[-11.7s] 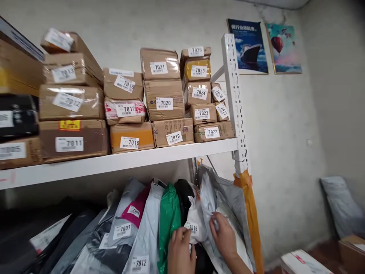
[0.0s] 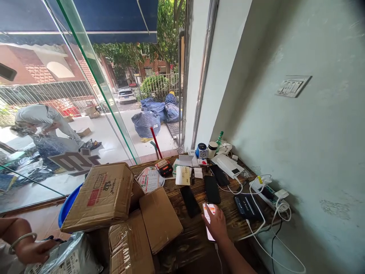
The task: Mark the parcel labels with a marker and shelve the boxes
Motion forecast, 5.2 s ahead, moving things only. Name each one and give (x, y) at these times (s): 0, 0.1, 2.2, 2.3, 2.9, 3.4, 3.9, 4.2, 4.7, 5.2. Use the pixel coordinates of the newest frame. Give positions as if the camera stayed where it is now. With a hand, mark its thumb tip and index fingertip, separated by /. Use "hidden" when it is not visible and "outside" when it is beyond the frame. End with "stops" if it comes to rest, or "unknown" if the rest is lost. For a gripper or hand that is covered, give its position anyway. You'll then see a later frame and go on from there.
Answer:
smartphone with lit screen: (210, 221) (210, 221) (223, 231) (223, 237) (197, 228) (209, 217) (235, 218) (238, 220) (239, 226) (226, 225)
flat brown cardboard box with shipping label: (160, 218) (160, 218) (162, 216) (162, 214) (167, 217) (192, 245) (205, 248) (208, 251) stops
right hand: (204, 215)/(205, 205) (202, 214)/(203, 205) (236, 233)/(217, 228) (242, 238)/(218, 234) (193, 232)/(192, 226) (207, 218)/(200, 217) (235, 205)/(220, 211) (242, 208)/(224, 209) (232, 197)/(227, 201) (241, 223)/(220, 212)

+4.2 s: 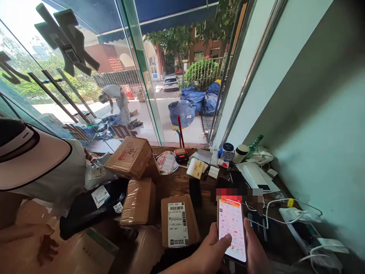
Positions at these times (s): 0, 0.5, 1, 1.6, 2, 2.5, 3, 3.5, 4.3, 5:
smartphone with lit screen: (231, 226) (227, 229) (215, 223) (211, 221) (213, 222) (212, 222) (212, 220) (212, 222) stops
left hand: (231, 235)/(230, 229) (215, 233)/(219, 214) (207, 247)/(205, 207) (205, 228)/(205, 205) (203, 244)/(201, 205) (200, 242)/(201, 203) (198, 239)/(204, 204) (198, 237)/(205, 206) (197, 245)/(205, 205) (198, 242)/(206, 206)
right hand: (240, 218)/(224, 213) (230, 201)/(226, 204) (229, 227)/(215, 210) (216, 227)/(213, 212) (221, 219)/(212, 212) (230, 221)/(226, 209) (222, 246)/(225, 224) (231, 236)/(229, 215) (226, 213)/(217, 209) (220, 229)/(216, 210)

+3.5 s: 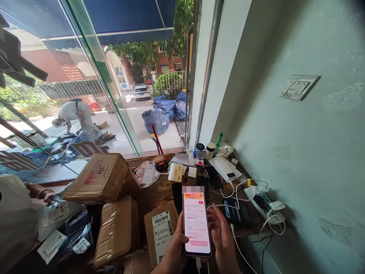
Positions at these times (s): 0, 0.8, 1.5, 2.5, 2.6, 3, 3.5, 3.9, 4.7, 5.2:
left hand: (185, 242)/(188, 207) (185, 250)/(188, 206) (186, 247)/(188, 208) stops
right hand: (212, 227)/(209, 208) (205, 207)/(198, 207) (203, 224)/(198, 208) (206, 218)/(207, 193) (208, 214)/(206, 194) (199, 225)/(197, 207) (204, 226)/(203, 199) (202, 221)/(196, 204) (207, 230)/(205, 201) (203, 223)/(196, 205)

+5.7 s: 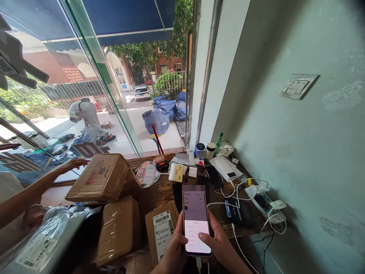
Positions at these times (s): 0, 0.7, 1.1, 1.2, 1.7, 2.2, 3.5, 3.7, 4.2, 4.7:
right hand: (201, 230)/(196, 205) (200, 228)/(197, 205) (204, 225)/(196, 206) (202, 234)/(197, 205) (203, 225)/(196, 207) (203, 217)/(196, 207) (196, 240)/(197, 205) (199, 230)/(197, 206) (193, 246)/(199, 204) (199, 227)/(198, 202)

